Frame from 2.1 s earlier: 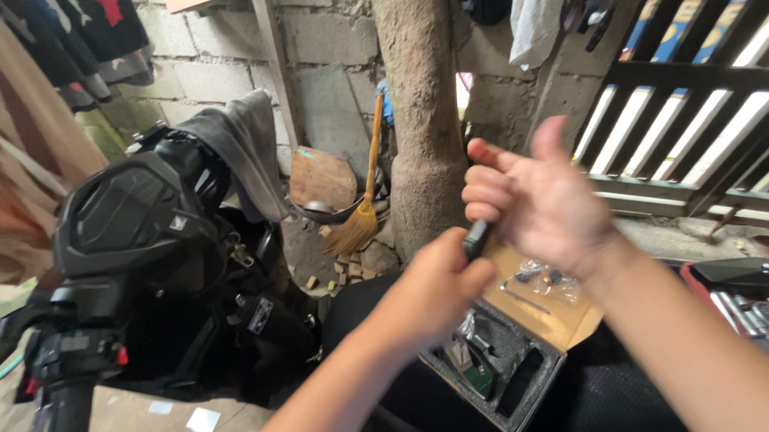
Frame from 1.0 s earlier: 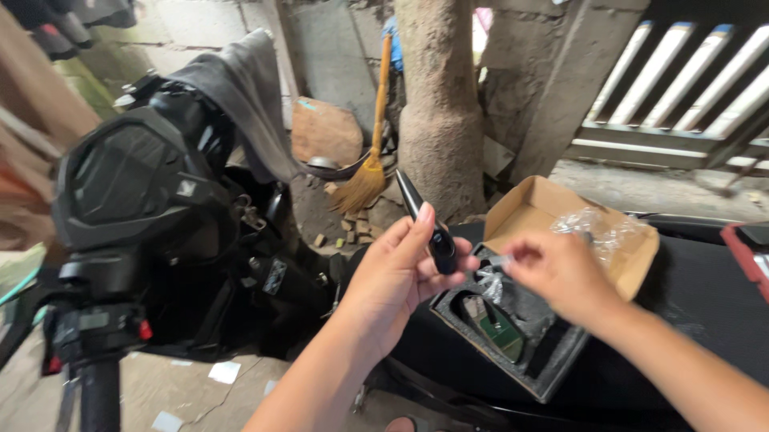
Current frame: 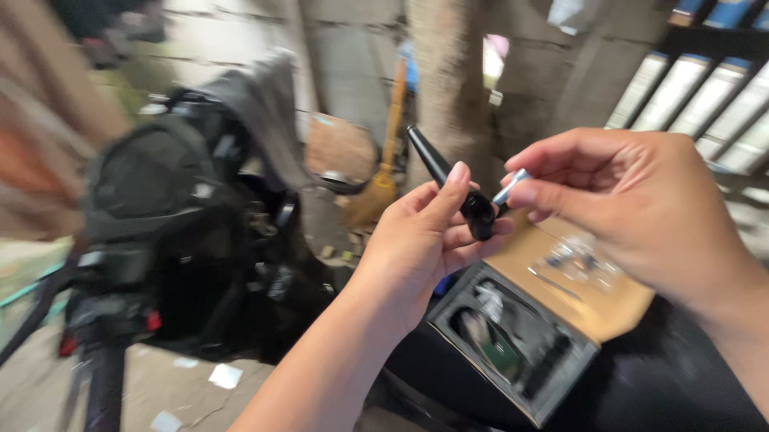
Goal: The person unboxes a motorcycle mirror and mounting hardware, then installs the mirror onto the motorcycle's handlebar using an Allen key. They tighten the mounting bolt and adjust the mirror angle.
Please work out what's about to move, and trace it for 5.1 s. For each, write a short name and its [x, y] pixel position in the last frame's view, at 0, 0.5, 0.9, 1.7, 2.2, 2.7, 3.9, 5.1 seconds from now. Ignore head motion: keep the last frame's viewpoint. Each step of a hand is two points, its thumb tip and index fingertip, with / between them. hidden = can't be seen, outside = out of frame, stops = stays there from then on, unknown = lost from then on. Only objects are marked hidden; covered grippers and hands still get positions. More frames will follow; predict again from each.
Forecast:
black mirror stem: [451, 182] [132, 152] [14, 106] [85, 100] [383, 202] [443, 285] hidden [464, 274]
silver bolt: [511, 187] [256, 95] [174, 63] [167, 59] [481, 281] hidden hidden hidden
black-framed mirror head: [490, 344] [490, 344] [490, 344] [490, 344] [490, 344] [490, 344] [548, 286] [542, 287]
left hand: [454, 168]/[472, 194] [112, 135]/[155, 144] outside/[48, 104] [82, 90]/[101, 100] [385, 223]/[377, 230] [452, 316]/[442, 305] [484, 328]/[474, 320] [482, 306]/[468, 293]
right hand: [524, 196]/[514, 174] [263, 91]/[248, 81] [176, 60]/[159, 50] [166, 54]/[154, 47] [474, 280]/[478, 274] [500, 337]/[512, 333] [574, 301]/[563, 312] [567, 297]/[557, 309]

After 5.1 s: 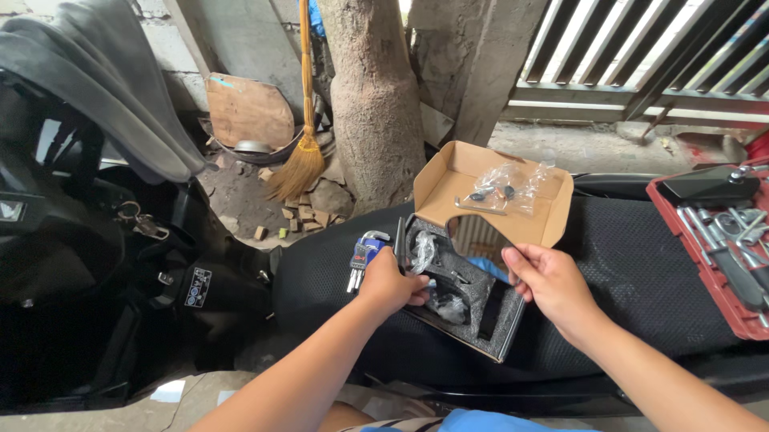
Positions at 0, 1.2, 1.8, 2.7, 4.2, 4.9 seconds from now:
black mirror stem: [400, 246] [401, 233] [209, 142] [20, 72] outside outside
silver bolt: hidden [432, 274] [263, 122] outside hidden hidden
black-framed mirror head: [483, 246] [449, 301] stops
small clear plastic bolt bag: [423, 252] [437, 260] [462, 271] stops
left hand: [424, 278]/[407, 266] [422, 272]/[415, 266] [194, 116]/[220, 136] outside/[25, 39] outside/[13, 32] outside
right hand: [509, 254]/[501, 267] [464, 271]/[450, 260] [268, 108]/[264, 95] outside [38, 31]/[53, 27] [456, 258]/[456, 252]

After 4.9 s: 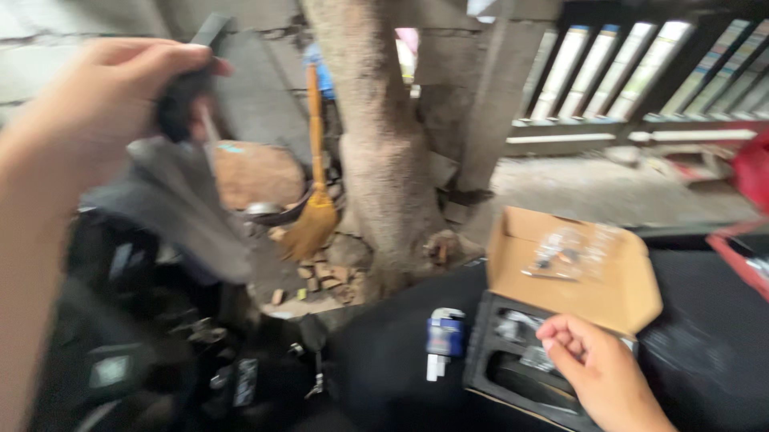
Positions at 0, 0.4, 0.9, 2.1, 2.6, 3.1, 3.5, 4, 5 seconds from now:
black mirror stem: [190, 79] [678, 256] [741, 293] [470, 307] [442, 297] [331, 219] outside [56, 164] [73, 206]
silver bolt: hidden hidden hidden [486, 338] [455, 329] [346, 258] [205, 227] [56, 194] [69, 200]
large silver Allen key: hidden hidden hidden hidden [552, 354] [446, 208] [188, 122] [71, 116] outside
small clear plastic bolt bag: [519, 329] [519, 329] [519, 329] [516, 329] [528, 344] [528, 344] hidden hidden hidden
left hand: [195, 53]/[221, 73] [698, 236]/[697, 256] outside/[721, 280] [502, 361]/[465, 297] [470, 347]/[442, 283] [369, 275]/[359, 239] [31, 203]/[8, 138] [76, 211]/[53, 161] [92, 211]/[64, 201]
right hand: [546, 346]/[544, 339] [741, 318]/[731, 308] outside [532, 349]/[529, 345] [543, 346]/[541, 343] [468, 208]/[462, 223] [173, 99]/[174, 122] [60, 97]/[70, 115] outside

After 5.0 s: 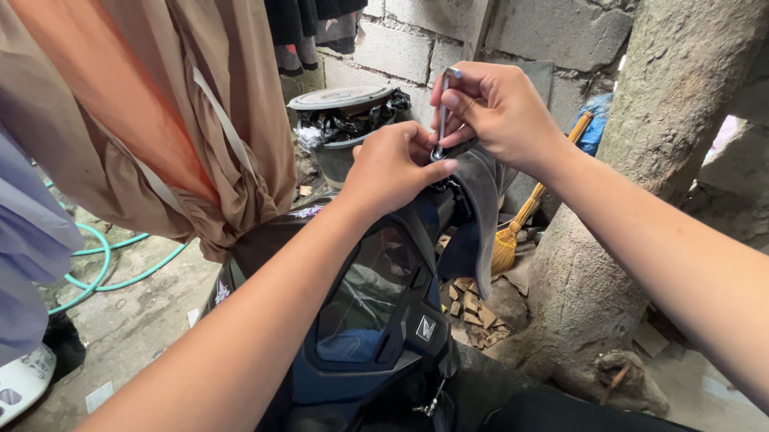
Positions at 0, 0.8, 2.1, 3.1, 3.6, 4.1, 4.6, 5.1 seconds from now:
large silver Allen key: [445, 108] [426, 115] [428, 108] [427, 109] [432, 113] [427, 120] [429, 112] [430, 108]
right hand: [442, 93]/[436, 103] [426, 118]/[419, 116] [433, 128]/[420, 119] [430, 130]/[419, 122] [428, 132]/[433, 133] [417, 135]/[442, 133] [424, 135]/[428, 129] [422, 118]/[426, 117]

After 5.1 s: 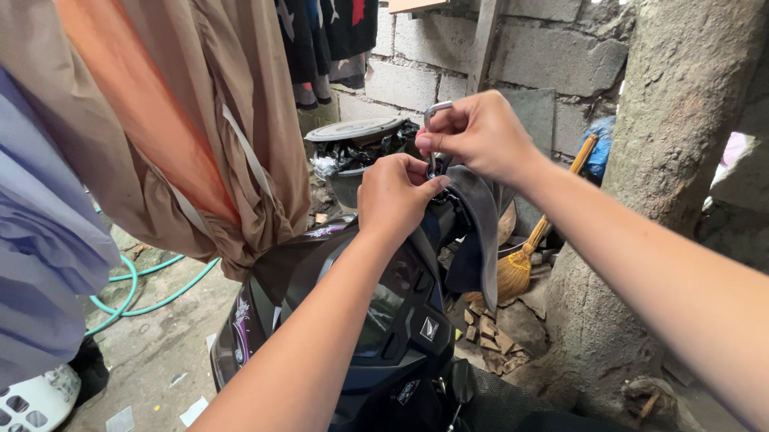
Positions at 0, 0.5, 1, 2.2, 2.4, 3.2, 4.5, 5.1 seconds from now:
black mirror stem: [436, 168] [437, 170] [437, 169] [437, 169] [437, 169] [439, 168] [450, 141] [445, 167]
large silver Allen key: [429, 132] [433, 137] [434, 134] [431, 140] [434, 133] [434, 134] [446, 160] [449, 158]
left hand: [447, 182]/[424, 176] [450, 186]/[425, 177] [450, 185]/[425, 176] [451, 184]/[427, 175] [451, 184]/[426, 177] [451, 184]/[425, 177] [461, 103]/[455, 143] [472, 105]/[477, 146]
right hand: [422, 140]/[426, 140] [433, 151]/[427, 148] [428, 147]/[433, 148] [432, 147]/[427, 146] [427, 151]/[438, 148] [436, 150]/[427, 149] [453, 160]/[461, 162] [456, 158]/[471, 158]

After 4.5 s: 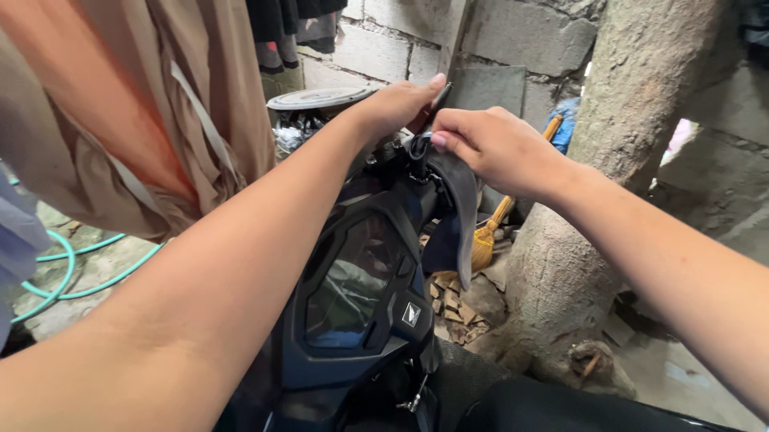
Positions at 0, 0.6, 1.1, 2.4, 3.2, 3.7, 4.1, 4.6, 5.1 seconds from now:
black mirror stem: [428, 118] [423, 145] [434, 115] [440, 106] [421, 131] [445, 109] [464, 127] stops
large silver Allen key: [427, 137] [428, 135] hidden hidden [507, 21] [485, 108] [645, 333] outside outside
left hand: [440, 77]/[432, 121] [452, 80]/[454, 125] [442, 79]/[445, 117] [431, 99]/[444, 121] [443, 82]/[447, 113] [444, 78]/[448, 109] [557, 178]/[562, 129] outside outside
right hand: [434, 137]/[442, 140] [436, 135]/[452, 136] [425, 133]/[444, 144] [418, 142]/[443, 155] [521, 18]/[513, 61] [498, 105]/[487, 131] [653, 318]/[632, 345] outside outside

